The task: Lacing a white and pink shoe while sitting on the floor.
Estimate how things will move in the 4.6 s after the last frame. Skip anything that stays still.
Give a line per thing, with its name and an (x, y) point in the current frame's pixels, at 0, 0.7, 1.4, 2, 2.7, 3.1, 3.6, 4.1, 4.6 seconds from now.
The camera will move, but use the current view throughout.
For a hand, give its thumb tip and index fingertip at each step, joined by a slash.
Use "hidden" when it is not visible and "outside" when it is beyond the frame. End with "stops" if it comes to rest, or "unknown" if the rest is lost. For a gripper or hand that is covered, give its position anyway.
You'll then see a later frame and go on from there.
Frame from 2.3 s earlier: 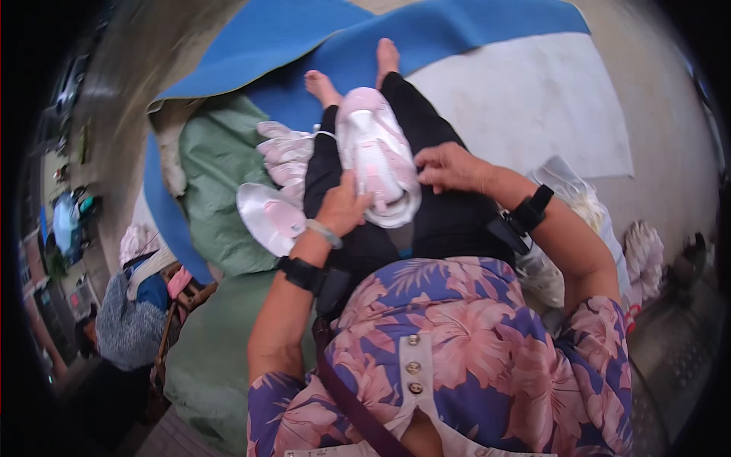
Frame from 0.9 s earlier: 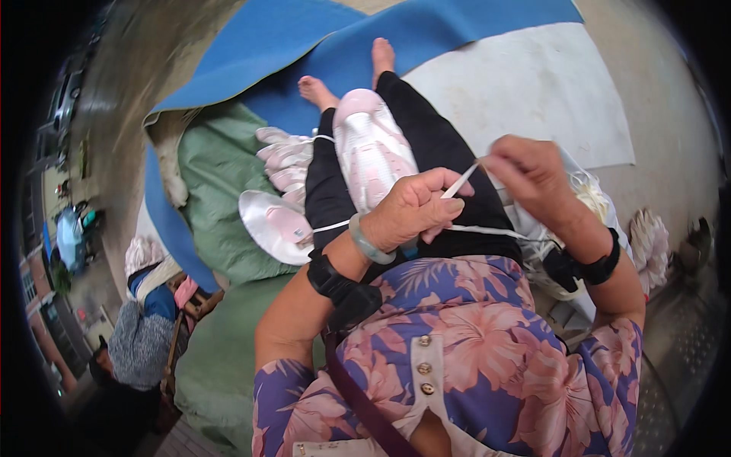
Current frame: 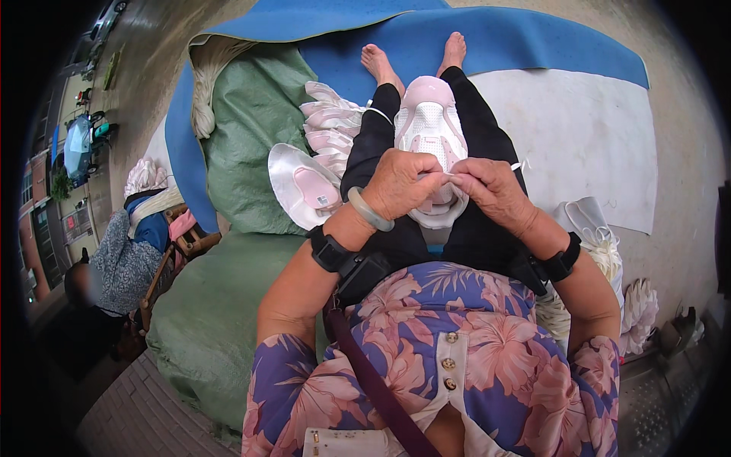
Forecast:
white shoelace: (449, 175) (466, 153) (440, 143) (438, 142) (437, 141) (437, 140) (436, 141) (434, 141) (432, 145)
left hand: (443, 175)/(439, 176) (430, 170)/(426, 169) (429, 151)/(421, 140) (428, 147)/(419, 140) (429, 145)/(417, 138) (428, 144)/(418, 137) (427, 144)/(416, 138) (428, 144)/(416, 137) (422, 153)/(418, 142)
right hand: (455, 183)/(451, 174) (513, 130)/(516, 127) (456, 147)/(456, 146) (453, 150)/(452, 144) (450, 145)/(451, 145) stops

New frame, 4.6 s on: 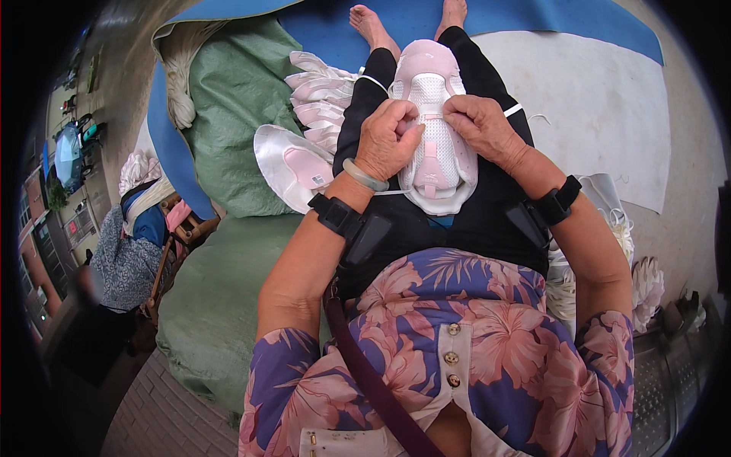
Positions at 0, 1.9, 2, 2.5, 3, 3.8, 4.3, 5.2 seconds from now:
white shoelace: (432, 117) (427, 114) (426, 115) (426, 117) (438, 116) (432, 118) (432, 113) (488, 180)
left hand: (421, 127)/(416, 114) (414, 119)/(415, 111) (416, 120)/(416, 112) (423, 122)/(420, 116) (428, 118)/(418, 114) (391, 142)/(397, 106) (311, 117)/(315, 115) (54, 138)/(53, 132)
right hand: (449, 116)/(449, 116) (440, 112)/(440, 108) (438, 112)/(438, 109) (434, 114)/(433, 113) (453, 111)/(456, 110) (480, 120)/(481, 116) (543, 117)/(545, 114) unknown

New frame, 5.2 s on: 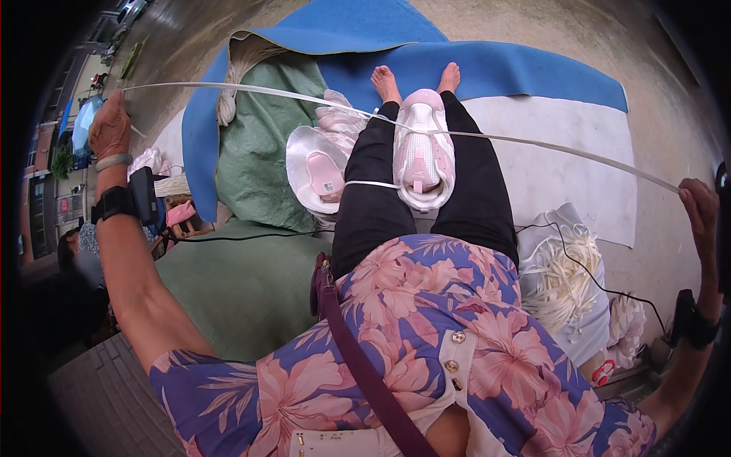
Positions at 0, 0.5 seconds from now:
left hand: (119, 98)/(117, 93) (61, 154)/(58, 146)
right hand: (697, 218)/(696, 216) (439, 46)/(437, 50)

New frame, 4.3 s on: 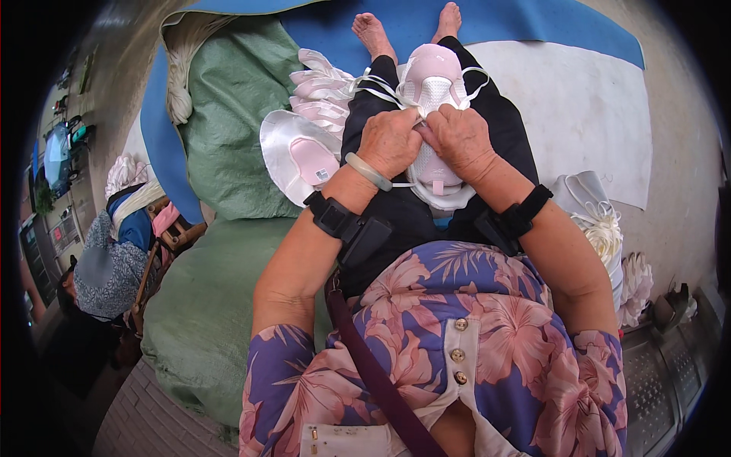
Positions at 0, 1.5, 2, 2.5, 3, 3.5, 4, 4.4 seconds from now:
white shoelace: (423, 117) (440, 112) (433, 112) (418, 112) (428, 109) (429, 107) (419, 113) (434, 115)
left hand: (413, 128)/(413, 122) (419, 117)/(424, 111) (410, 124)/(405, 113) (409, 106)/(412, 105) (412, 119)/(427, 91) (416, 121)/(427, 107) (411, 113)/(403, 114) (411, 117)/(404, 118)
right hand: (421, 130)/(433, 124) (461, 147)/(468, 140) (453, 124)/(455, 121) (431, 117)/(426, 108) (429, 116)/(426, 109) (430, 111)/(431, 106) (430, 109)/(431, 106) (468, 131)/(466, 121)

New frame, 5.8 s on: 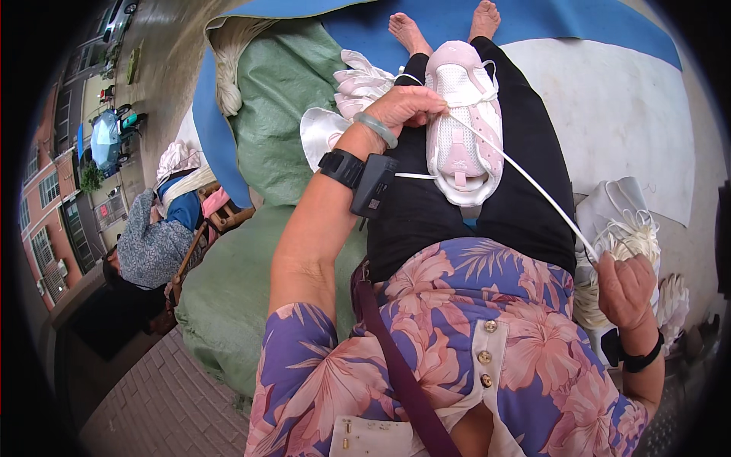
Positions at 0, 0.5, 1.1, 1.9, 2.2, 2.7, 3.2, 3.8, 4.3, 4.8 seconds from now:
white and pink shoe upper: (463, 122) (463, 122) (465, 121) (468, 121) (468, 120) (467, 121) (468, 121) (465, 120) (468, 122) (486, 123)
white shoelace: (459, 112) (458, 112) (461, 110) (469, 110) (464, 108) (463, 107) (463, 106) (458, 106) (466, 112) (484, 113)
left hand: (443, 104)/(445, 108) (440, 102)/(443, 102) (448, 104)/(450, 103) (458, 97)/(459, 99) (431, 98)/(431, 94) (445, 118)/(444, 108) (446, 113)/(444, 103) (445, 121)/(437, 105) (453, 136)/(442, 124) (476, 137)/(470, 112)
right hand: (603, 266)/(606, 252) (590, 287)/(586, 272) (581, 291)/(581, 276) (572, 255)/(572, 265) (575, 266)/(573, 268) (579, 265)/(579, 255) (583, 312)/(581, 289) (583, 272)/(582, 258) (488, 141)/(492, 125) (501, 138)/(505, 123)

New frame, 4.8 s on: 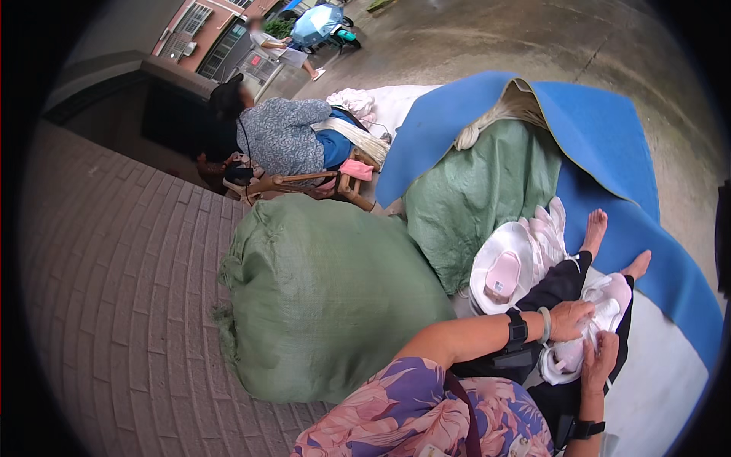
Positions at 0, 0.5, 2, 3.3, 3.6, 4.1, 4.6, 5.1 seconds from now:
white shoelace: (594, 320) (596, 311) (583, 306) (574, 307) (587, 308) (591, 319) stops
right hand: (589, 342)/(599, 335) (590, 337)/(600, 330) (581, 326)/(583, 328) (577, 326)/(578, 322) (593, 315)/(597, 312) (600, 333)/(598, 328) (600, 334)/(601, 329) (593, 327)/(595, 321)

